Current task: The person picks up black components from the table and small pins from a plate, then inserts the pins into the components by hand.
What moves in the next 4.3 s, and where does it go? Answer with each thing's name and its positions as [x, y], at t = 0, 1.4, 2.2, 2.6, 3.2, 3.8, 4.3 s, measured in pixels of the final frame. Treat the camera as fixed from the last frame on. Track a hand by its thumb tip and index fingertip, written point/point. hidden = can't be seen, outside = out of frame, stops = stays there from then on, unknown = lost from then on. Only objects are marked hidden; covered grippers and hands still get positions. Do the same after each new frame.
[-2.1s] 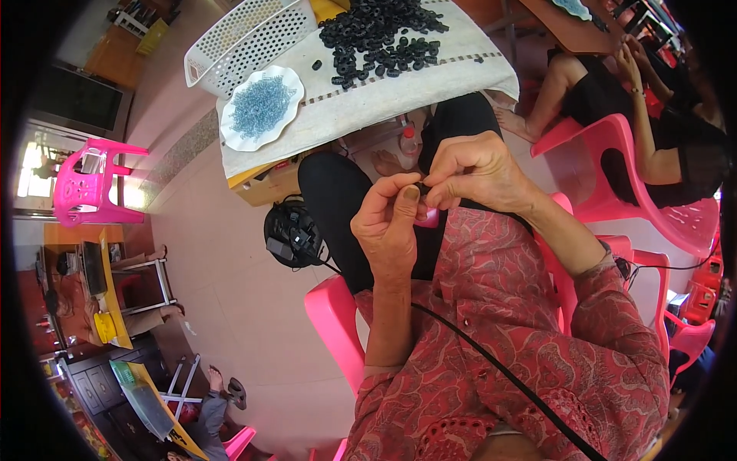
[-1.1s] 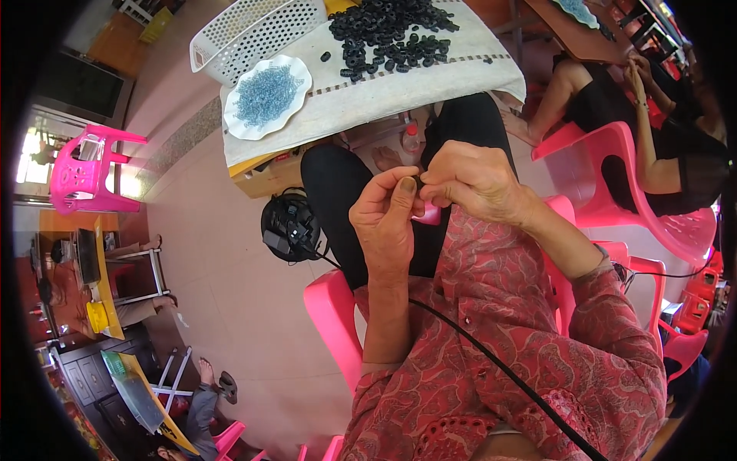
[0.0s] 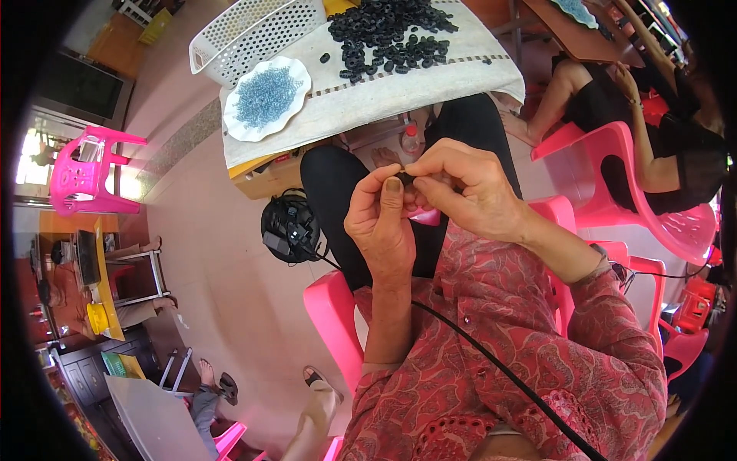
small black oval component: [404, 179] [410, 179] [427, 185] [426, 186] [410, 181] stops
left hand: [391, 183]/[393, 168] [402, 181]/[400, 168] [416, 184]/[417, 173] [416, 184]/[417, 175] [400, 183]/[399, 170] [402, 184]/[401, 172] [407, 182]/[406, 176]
right hand: [425, 182]/[418, 172] [427, 187]/[430, 179] [439, 192]/[436, 182] [437, 194]/[438, 187] [422, 186]/[420, 182] [425, 187]/[427, 175] [427, 187]/[431, 176]

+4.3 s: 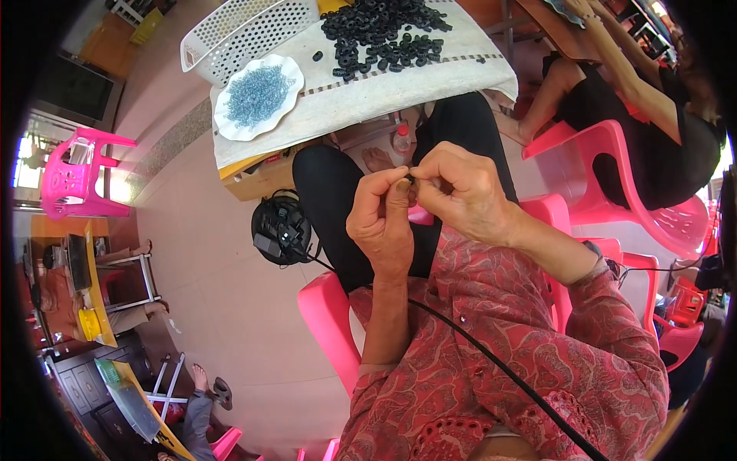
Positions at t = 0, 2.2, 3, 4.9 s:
small black oval component: [410, 179] [402, 179] [396, 177] [392, 182]
left hand: [403, 181]/[402, 174] [392, 182]/[391, 174] [389, 180]/[388, 171] [378, 182]/[385, 166]
right hand: [423, 186]/[427, 175] [414, 184]/[419, 175] [409, 178]/[409, 172] [410, 185]/[403, 179]

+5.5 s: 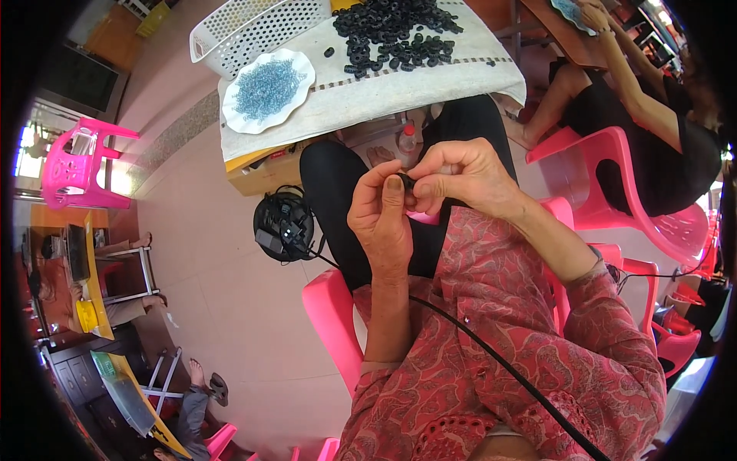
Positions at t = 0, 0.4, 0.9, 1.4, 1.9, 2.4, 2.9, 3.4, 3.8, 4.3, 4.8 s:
small black oval component: [407, 181] [408, 182] [402, 178] [404, 176] [401, 171] [392, 170] [296, 82] hidden hidden hidden hidden
left hand: [391, 179]/[395, 165] [398, 182]/[399, 170] [379, 177]/[392, 163] [390, 178]/[396, 165] [393, 178]/[389, 164] [381, 174]/[380, 159] [349, 180]/[347, 167] [354, 181]/[355, 171] [376, 173]/[379, 164] [372, 177]/[374, 167] [369, 172]/[376, 164]
right hand: [421, 185]/[419, 181] [418, 185]/[422, 182] [418, 168]/[416, 177] [413, 173]/[419, 180] [413, 176]/[407, 172] [405, 174]/[399, 166] [305, 74]/[308, 80] [259, 93]/[263, 96] [285, 406]/[339, 366] [480, 453]/[483, 389] [576, 436]/[559, 389]

